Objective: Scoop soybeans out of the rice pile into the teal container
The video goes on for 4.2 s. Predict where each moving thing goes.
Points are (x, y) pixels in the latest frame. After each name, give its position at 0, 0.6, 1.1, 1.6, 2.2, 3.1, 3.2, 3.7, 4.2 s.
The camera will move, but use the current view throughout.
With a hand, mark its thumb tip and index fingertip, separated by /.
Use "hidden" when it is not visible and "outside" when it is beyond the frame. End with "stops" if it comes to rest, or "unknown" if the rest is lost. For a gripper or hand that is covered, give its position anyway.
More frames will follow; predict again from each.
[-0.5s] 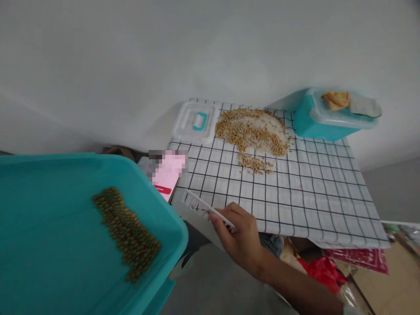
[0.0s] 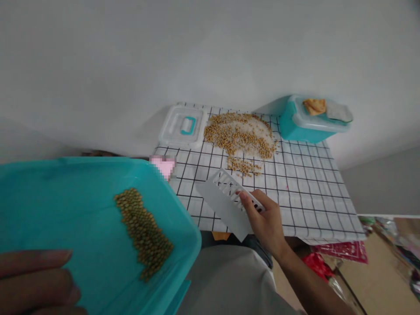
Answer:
open teal plastic container: hidden (187, 214) (207, 206) (207, 205) (208, 206) (214, 202) (215, 204) (219, 213) (215, 215)
white slotted plastic scraper: (228, 203) (265, 202) (251, 203) (248, 194) (257, 187) (256, 187) (253, 191) (251, 192) (283, 173)
right hand: (244, 196)/(245, 206) (282, 198)/(276, 199) (269, 202)/(262, 205) (267, 192)/(260, 194) (269, 183)/(265, 186) (269, 186)/(265, 192) (267, 189)/(261, 193) (262, 193)/(256, 198) (297, 173)/(293, 178)

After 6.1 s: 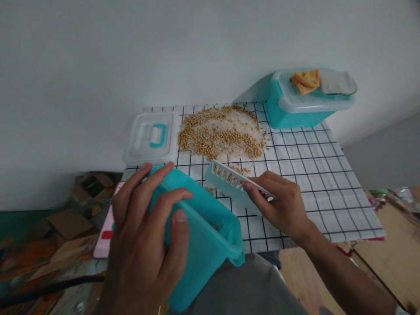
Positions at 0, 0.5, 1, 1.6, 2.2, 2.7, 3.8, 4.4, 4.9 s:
open teal plastic container: (189, 234) (193, 234) (193, 234) (180, 243) (183, 241) (183, 237) (182, 236) (186, 247) (198, 249)
white slotted plastic scraper: (236, 186) (229, 183) (245, 169) (227, 190) (220, 185) (266, 166) (249, 201) (288, 199) (293, 201)
left hand: (180, 212)/(190, 198) (184, 212)/(189, 197) (182, 214)/(188, 200) (160, 240)/(163, 228) (167, 231)/(171, 222) (172, 233)/(173, 221) (175, 225)/(176, 217) (196, 221)/(190, 212) (201, 236)/(180, 202)
right hand: (248, 191)/(243, 185) (240, 179)/(236, 182) (255, 172)/(251, 174) (241, 199)/(237, 201) (229, 194)/(230, 202) (278, 163)/(275, 169) (268, 224)/(258, 212) (303, 203)/(300, 201) (310, 197)/(313, 207)

